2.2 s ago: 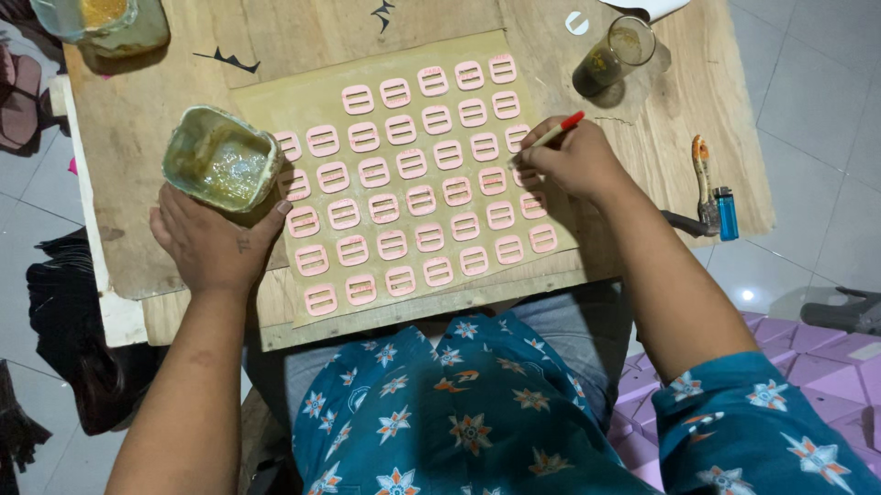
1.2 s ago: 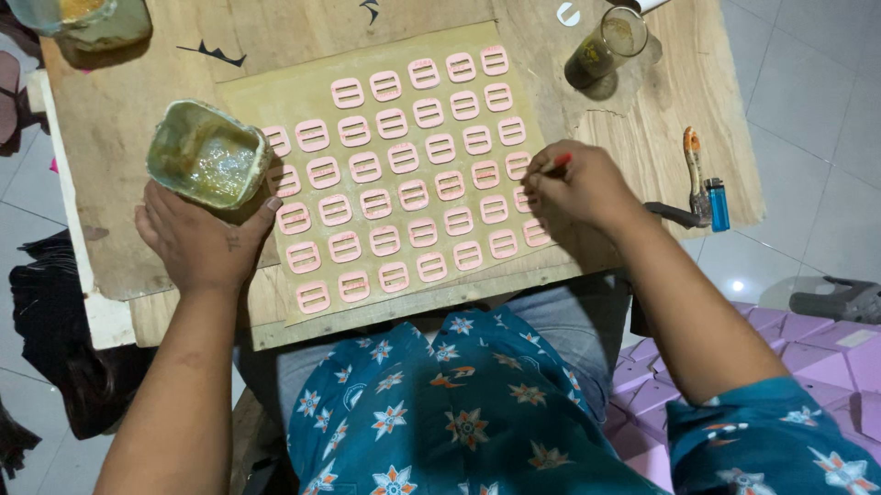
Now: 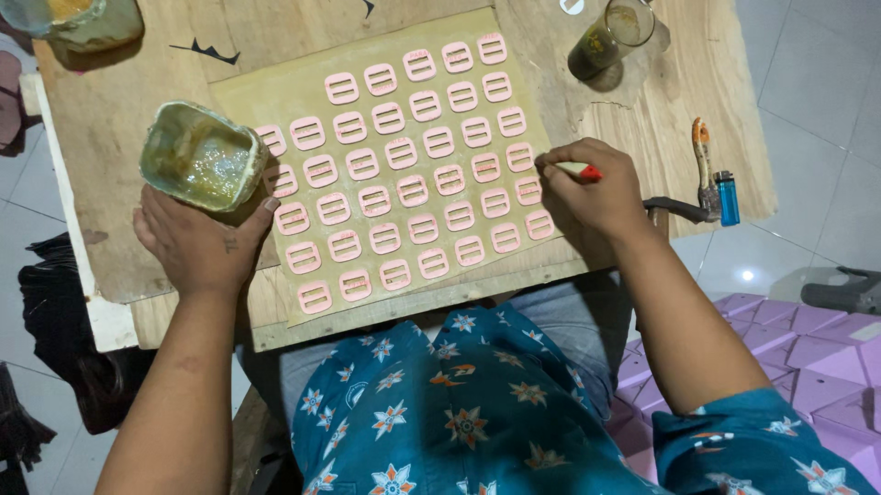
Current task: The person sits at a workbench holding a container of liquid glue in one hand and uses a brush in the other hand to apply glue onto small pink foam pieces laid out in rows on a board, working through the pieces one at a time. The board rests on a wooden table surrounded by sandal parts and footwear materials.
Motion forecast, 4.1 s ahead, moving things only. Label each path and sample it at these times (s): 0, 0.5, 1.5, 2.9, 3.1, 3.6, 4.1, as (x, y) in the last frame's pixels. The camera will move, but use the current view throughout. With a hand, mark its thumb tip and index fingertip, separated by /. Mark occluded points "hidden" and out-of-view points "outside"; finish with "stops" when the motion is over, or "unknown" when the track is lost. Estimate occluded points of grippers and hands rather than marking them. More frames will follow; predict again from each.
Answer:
red-tipped glue brush: (570, 168) (576, 138) (590, 140) (560, 156) (551, 153) (579, 141) (546, 169)
right hand: (549, 172)/(547, 162) (551, 140)/(548, 132) (581, 133)/(577, 129) (541, 154)/(544, 151) (533, 151)/(535, 150) (568, 137)/(571, 128) (533, 169)/(538, 158)

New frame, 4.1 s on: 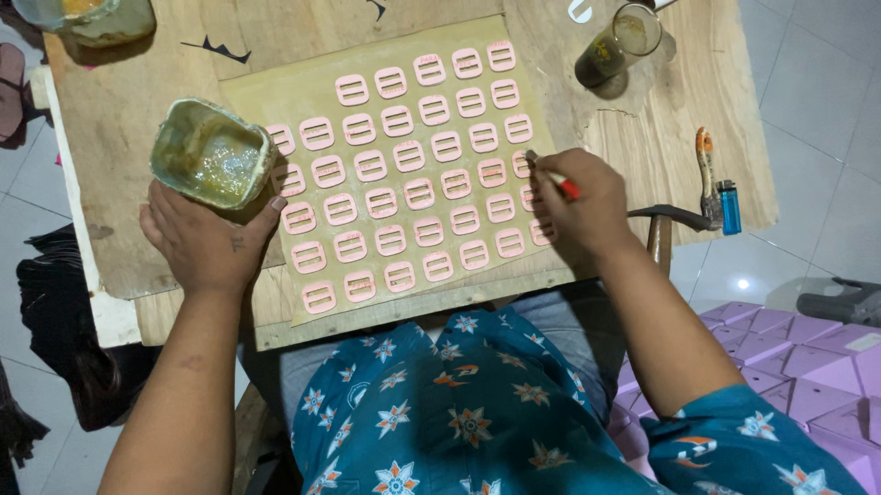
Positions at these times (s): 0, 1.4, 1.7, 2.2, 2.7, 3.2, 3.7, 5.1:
red-tipped glue brush: (552, 175) (575, 160) (555, 168) (566, 159) (586, 160) (560, 171) (587, 139) (535, 152)
right hand: (539, 173)/(544, 164) (556, 160)/(556, 154) (545, 173)/(542, 164) (552, 168)/(547, 154) (569, 164)/(573, 154) (544, 178)/(540, 167) (570, 146)/(582, 136) (517, 155)/(532, 151)

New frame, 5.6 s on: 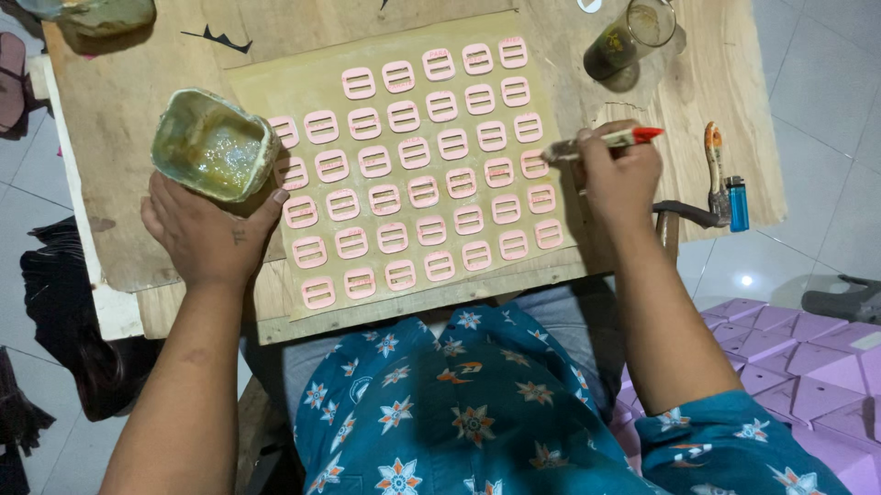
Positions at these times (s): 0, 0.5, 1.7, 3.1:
red-tipped glue brush: (600, 143) (501, 170) (494, 187) (508, 203)
right hand: (583, 138)/(587, 143) (481, 172)/(488, 169) (487, 192)/(477, 184) (506, 209)/(493, 191)

